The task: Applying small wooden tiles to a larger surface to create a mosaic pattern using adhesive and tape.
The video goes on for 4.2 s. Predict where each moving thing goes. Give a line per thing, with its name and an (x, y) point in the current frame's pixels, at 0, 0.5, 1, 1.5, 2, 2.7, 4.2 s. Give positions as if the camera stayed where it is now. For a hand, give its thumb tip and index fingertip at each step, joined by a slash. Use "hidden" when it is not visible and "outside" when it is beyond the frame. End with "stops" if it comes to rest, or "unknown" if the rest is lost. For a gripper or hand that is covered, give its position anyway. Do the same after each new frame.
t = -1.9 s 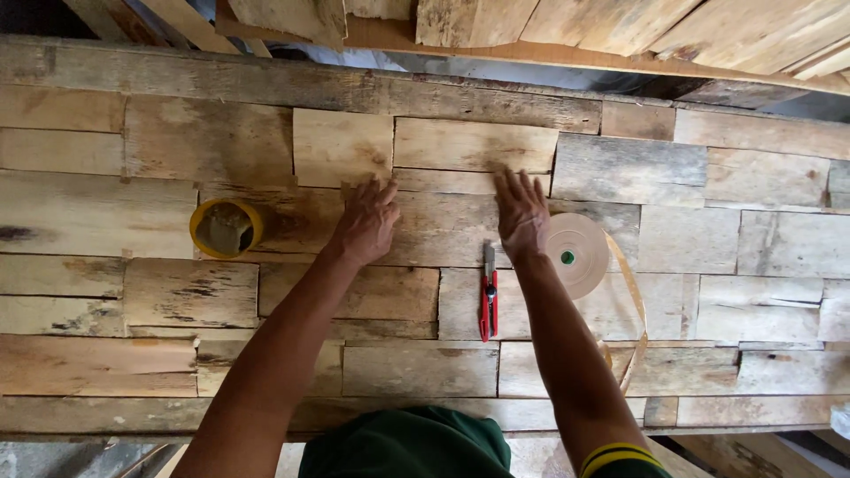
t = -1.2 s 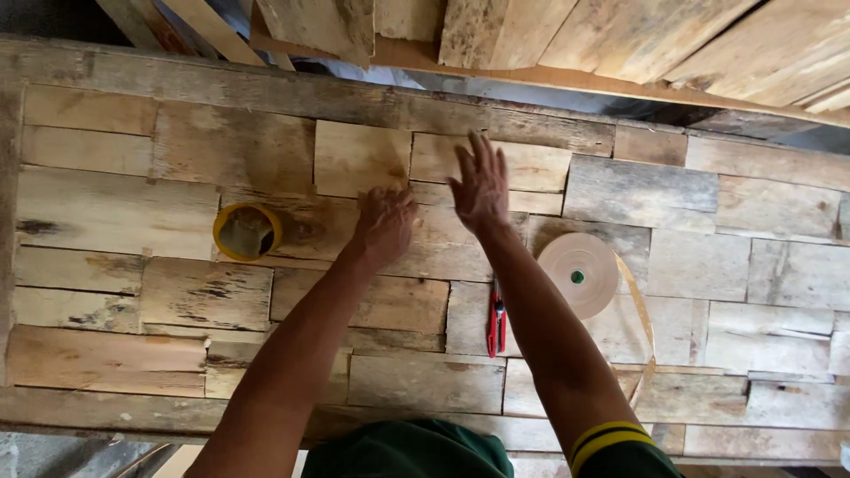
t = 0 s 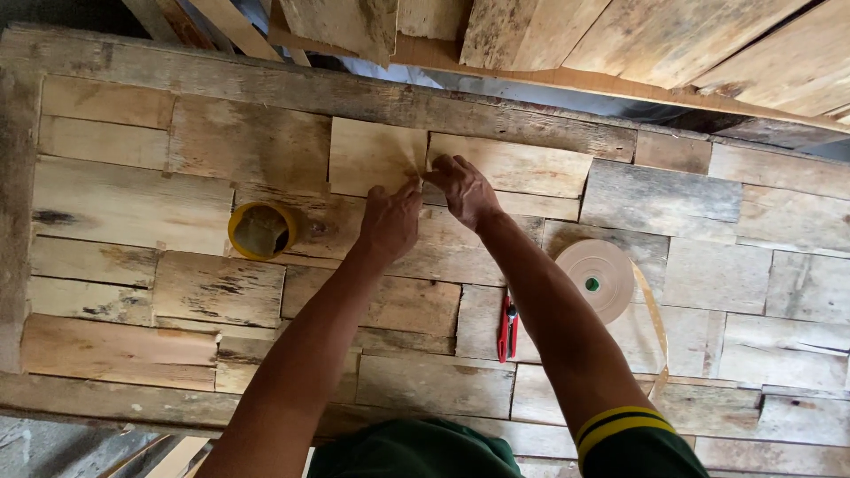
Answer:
short strip of brown paper tape: (420, 182) (420, 185) (423, 190) (422, 187) (423, 188) (421, 193) (427, 215)
left hand: (413, 213)/(415, 201) (409, 188)/(404, 190) (419, 200)/(419, 206) (421, 193)/(421, 198) (423, 181)/(427, 203) (423, 195)/(424, 222) (429, 218)/(428, 223)
right hand: (441, 183)/(424, 173) (435, 167)/(429, 171) (430, 182)/(428, 179) (425, 180)/(423, 179) (431, 168)/(429, 167) (434, 173)/(436, 165) (424, 215)/(437, 165)

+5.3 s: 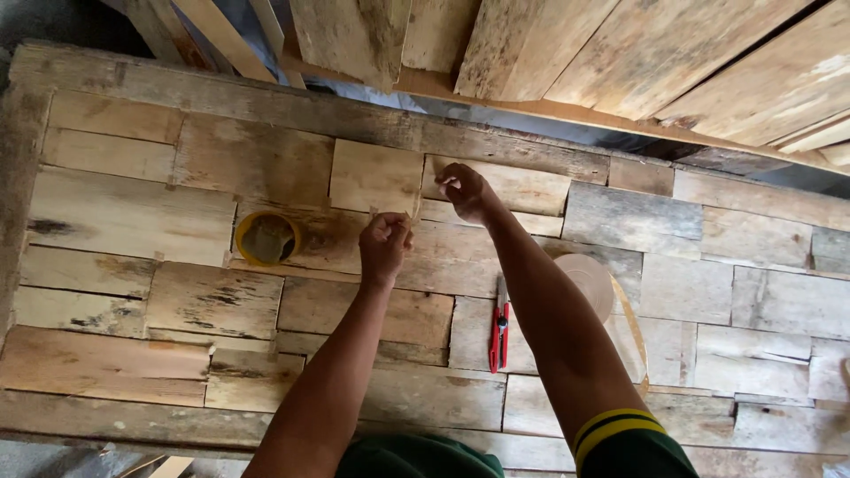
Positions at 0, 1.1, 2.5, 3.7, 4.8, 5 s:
short strip of brown paper tape: (416, 210) (429, 188) (427, 133) (423, 143) (414, 157) (415, 161)
left hand: (408, 219)/(408, 220) (428, 192)/(422, 191) (425, 149)/(431, 163) (407, 166)/(404, 149) (407, 181)/(405, 152) (407, 179)/(405, 148)
right hand: (441, 188)/(440, 180) (436, 185)/(435, 185) (426, 130)/(431, 119) (433, 126)/(432, 127) (421, 169)/(428, 131) (425, 175)/(429, 131)

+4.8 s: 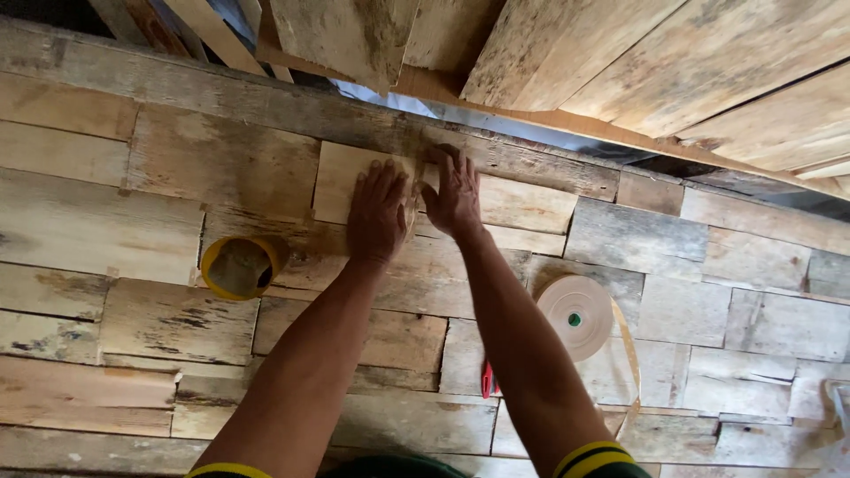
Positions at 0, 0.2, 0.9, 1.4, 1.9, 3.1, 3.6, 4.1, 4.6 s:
short strip of brown paper tape: (416, 190) (416, 194) (410, 195) (410, 179) (405, 187) (401, 178) stops
left hand: (402, 202)/(402, 171) (403, 200)/(403, 167) (406, 200)/(400, 169) (415, 195)/(396, 164) (402, 194)/(394, 162) (389, 190)/(388, 159) (381, 190)/(379, 158) stops
right hand: (419, 190)/(428, 150) (423, 197)/(429, 150) (416, 197)/(436, 157) (415, 158)/(458, 135) (421, 171)/(443, 146) (446, 172)/(436, 168) (454, 140)/(428, 152) (465, 145)/(439, 152) (470, 145)/(443, 155)

